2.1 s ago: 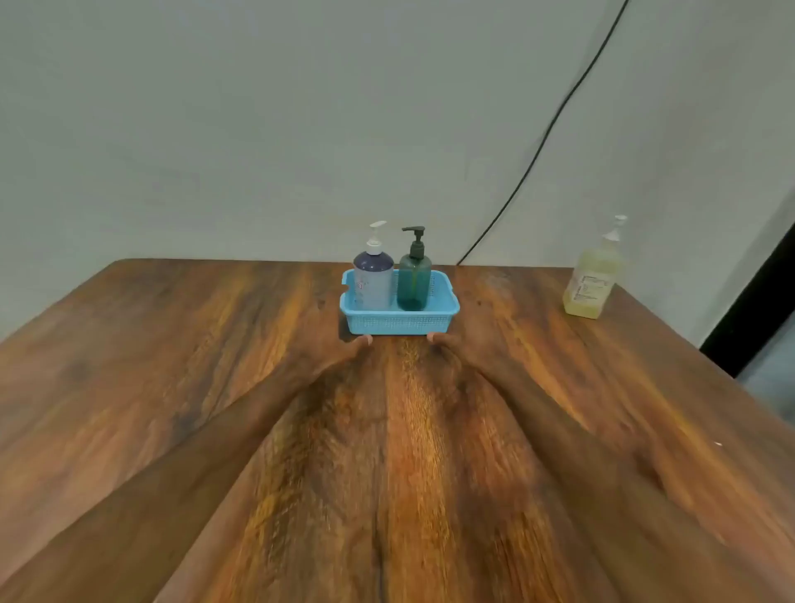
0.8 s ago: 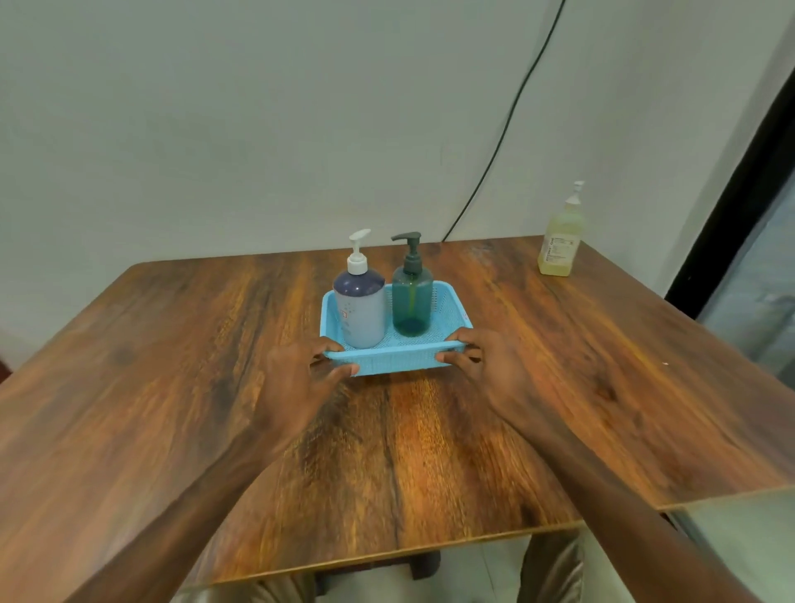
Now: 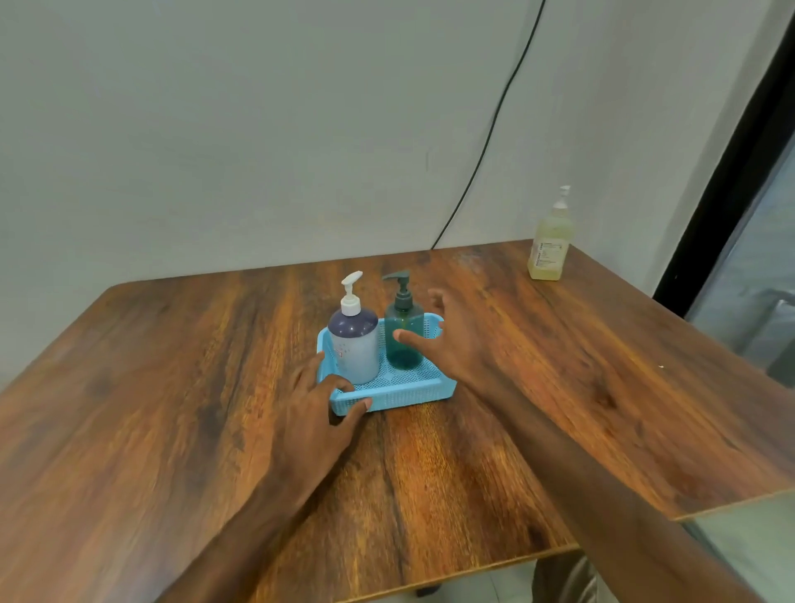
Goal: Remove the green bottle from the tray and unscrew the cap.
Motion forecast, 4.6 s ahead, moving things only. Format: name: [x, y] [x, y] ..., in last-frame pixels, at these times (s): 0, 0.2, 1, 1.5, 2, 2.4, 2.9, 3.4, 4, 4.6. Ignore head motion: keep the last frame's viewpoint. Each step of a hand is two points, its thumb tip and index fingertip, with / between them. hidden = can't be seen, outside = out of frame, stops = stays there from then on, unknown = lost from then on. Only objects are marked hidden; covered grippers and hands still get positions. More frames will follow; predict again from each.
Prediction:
green translucent bottle: [404, 334] [405, 335] [472, 400] [465, 409] stops
dark green pump cap with yellow tube: [402, 298] [404, 298] [472, 359] [465, 359] stops
left hand: [369, 399]/[353, 385] [366, 400]/[350, 383] [451, 400]/[438, 367] [465, 369]/[460, 342] [490, 373]/[463, 359] [509, 353]/[475, 354] [469, 375]/[460, 360] [504, 368]/[490, 344] [506, 368]/[483, 352] [493, 379]/[462, 358]
right hand: [396, 333]/[426, 296] [393, 334]/[414, 303] [460, 415]/[483, 352] [444, 423]/[475, 367] [453, 422]/[469, 375] [457, 424]/[470, 371] [451, 424]/[468, 381] stops

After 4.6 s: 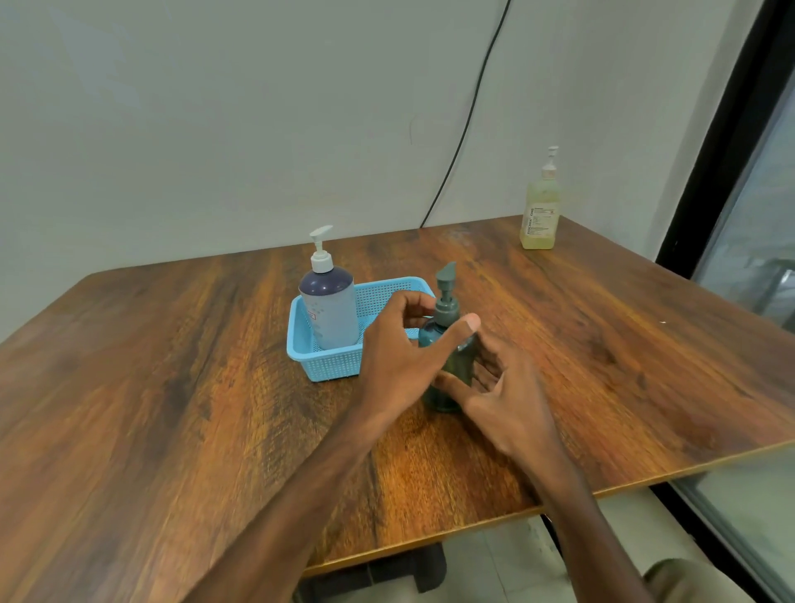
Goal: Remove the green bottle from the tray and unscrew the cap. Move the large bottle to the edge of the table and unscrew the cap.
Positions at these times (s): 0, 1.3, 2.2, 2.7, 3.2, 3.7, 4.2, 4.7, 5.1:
dark green pump cap with yellow tube: [446, 307] [505, 114] [495, 354] [495, 356] [505, 356] stops
left hand: [473, 319]/[441, 303] [483, 361]/[442, 311] [477, 367]/[440, 309] [492, 373]/[430, 302] [473, 273]/[429, 247] [513, 227]/[502, 232] [499, 280]/[489, 268] [496, 287]/[491, 269] [494, 287]/[488, 262]
right hand: [431, 376]/[446, 325] [496, 73]/[487, 104] [475, 349]/[503, 351] [474, 355]/[500, 361] [517, 328]/[539, 344] [539, 281]/[559, 283] [530, 276]/[541, 279] [514, 247]/[554, 235] [513, 219]/[543, 209]

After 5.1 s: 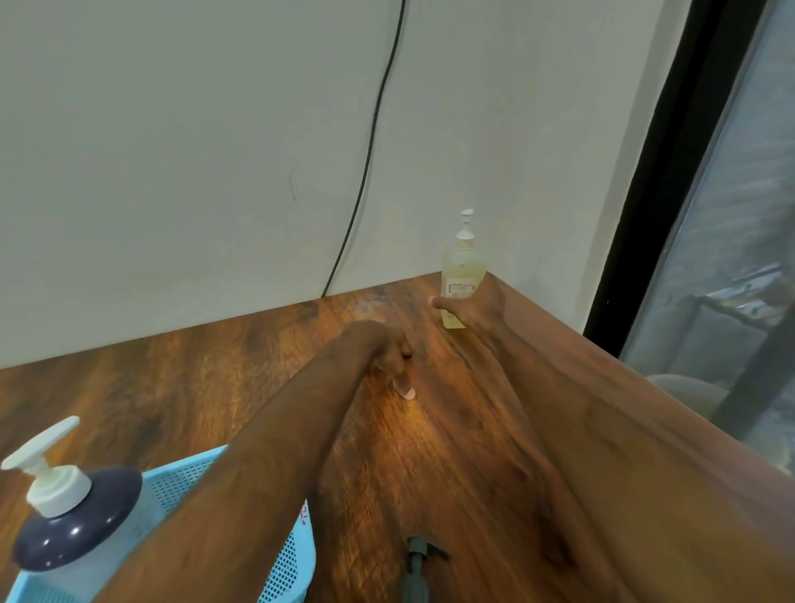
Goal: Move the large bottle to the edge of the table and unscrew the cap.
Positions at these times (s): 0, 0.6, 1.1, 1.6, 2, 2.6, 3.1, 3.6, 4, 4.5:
large pale yellow bottle: [462, 285] [465, 299] [484, 324] [508, 510] outside [559, 600] outside outside outside outside
white pump cap with tube: [466, 233] [464, 240] [488, 235] [539, 377] [572, 566] [592, 534] [598, 558] [606, 587] [600, 579] outside
left hand: [408, 397]/[403, 350] [410, 395]/[406, 348] [369, 352]/[365, 351] [343, 563]/[327, 596] outside outside outside outside/[489, 575] outside/[542, 514] outside/[532, 509]
right hand: [426, 302]/[464, 282] [443, 326]/[469, 290] [459, 374]/[481, 325] outside/[514, 523] outside outside outside outside outside outside/[603, 548]

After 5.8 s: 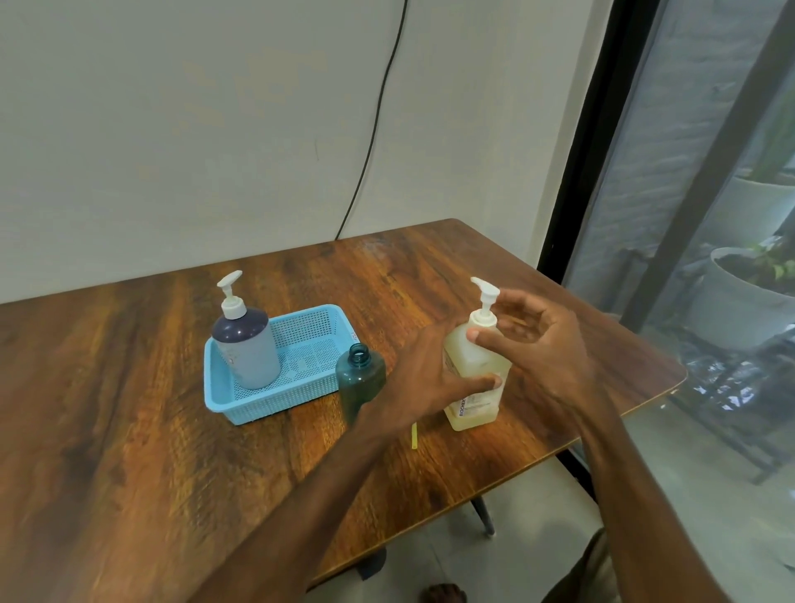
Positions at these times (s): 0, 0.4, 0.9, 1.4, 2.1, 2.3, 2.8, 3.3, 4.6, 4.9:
white pump cap with tube: [483, 318] [484, 317] [484, 318] [483, 317] [484, 316] [484, 315] [482, 316] [481, 316] [491, 298] [500, 285]
right hand: [477, 336]/[490, 297] [482, 331]/[494, 293] [474, 331]/[486, 299] [470, 331]/[489, 295] [481, 325]/[490, 292] [471, 324]/[490, 293] [470, 327]/[486, 292] [466, 328]/[481, 293] [488, 304]/[486, 281] [496, 289]/[495, 269]

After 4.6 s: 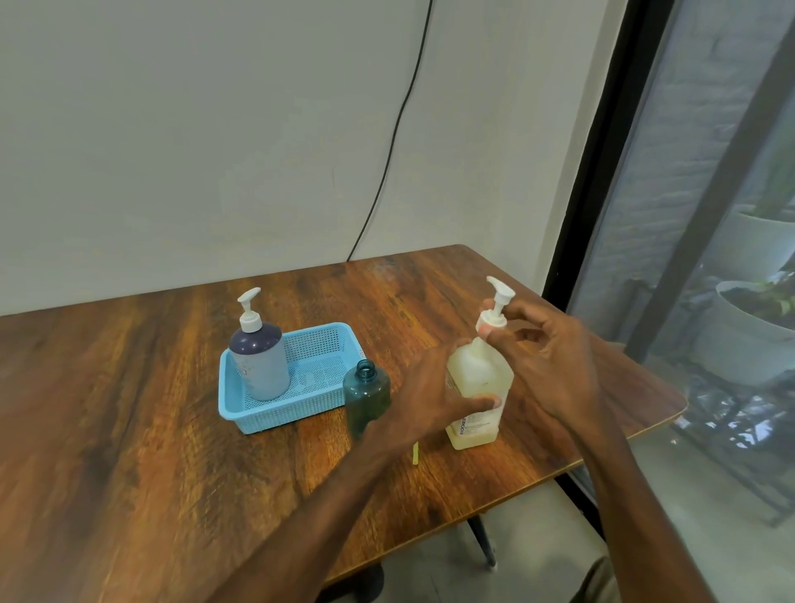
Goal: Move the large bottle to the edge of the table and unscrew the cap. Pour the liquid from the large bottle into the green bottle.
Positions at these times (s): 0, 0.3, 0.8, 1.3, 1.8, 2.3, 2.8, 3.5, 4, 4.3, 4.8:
green translucent bottle: [366, 398] [366, 398] [366, 398] [366, 398] [366, 398] [366, 398] [366, 398] [366, 398] [366, 398] [370, 400] [377, 421]
large pale yellow bottle: [477, 394] [478, 394] [477, 395] [477, 395] [477, 395] [475, 394] [479, 394] [479, 389] [477, 389] [478, 398] [472, 418]
white pump cap with tube: [492, 321] [502, 309] [535, 257] [542, 258] [599, 175] [519, 291] [524, 409] [479, 391] [437, 375] stops
left hand: [496, 395]/[465, 336] [496, 397]/[469, 340] [495, 395]/[467, 337] [497, 396]/[468, 337] [494, 395]/[467, 338] [495, 396]/[464, 336] [498, 398]/[467, 334] [476, 402]/[457, 342] [380, 412]/[338, 372] [400, 416]/[358, 361] [398, 434]/[369, 373]
right hand: [488, 327]/[488, 305] [497, 313]/[496, 294] [525, 261]/[532, 234] [529, 265]/[536, 235] [581, 168]/[587, 152] [499, 284]/[501, 285] [485, 373]/[492, 367] [463, 437]/[491, 381] [438, 396]/[496, 360] [443, 413]/[495, 370] [440, 437]/[489, 386]

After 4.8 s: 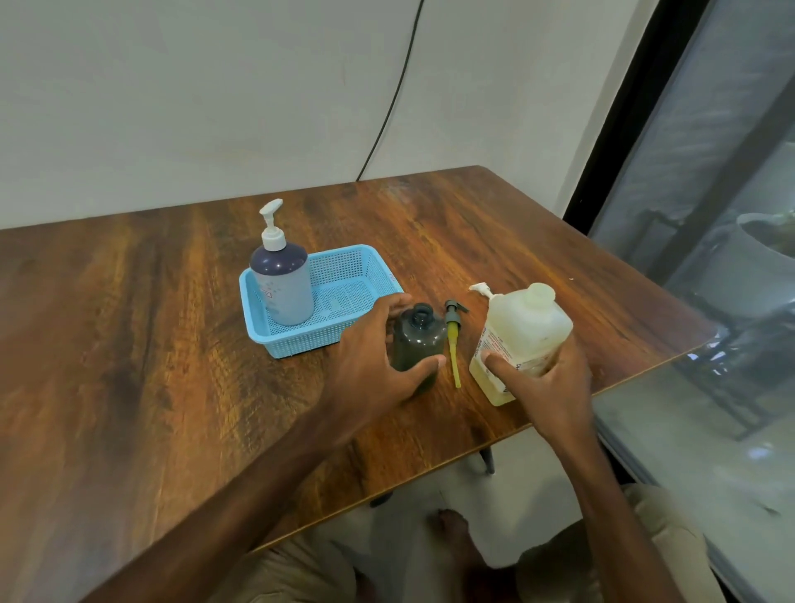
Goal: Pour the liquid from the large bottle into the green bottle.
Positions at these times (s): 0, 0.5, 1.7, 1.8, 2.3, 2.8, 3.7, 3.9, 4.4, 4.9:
green translucent bottle: [417, 344] [428, 358] [434, 355] [433, 357] stops
large pale yellow bottle: [519, 342] [522, 360] [524, 346] [523, 347] [520, 351] stops
left hand: [444, 357]/[411, 295] [454, 376]/[421, 315] [461, 377]/[434, 310] [460, 379]/[435, 311] [457, 378]/[435, 308] [454, 380]/[432, 307] [454, 382]/[432, 311] stops
right hand: [486, 360]/[536, 310] [485, 375]/[540, 323] [506, 394]/[528, 325] [508, 396]/[526, 318] [513, 399]/[520, 322] [513, 400]/[516, 323] [518, 396]/[510, 315] [518, 399]/[509, 318] stops

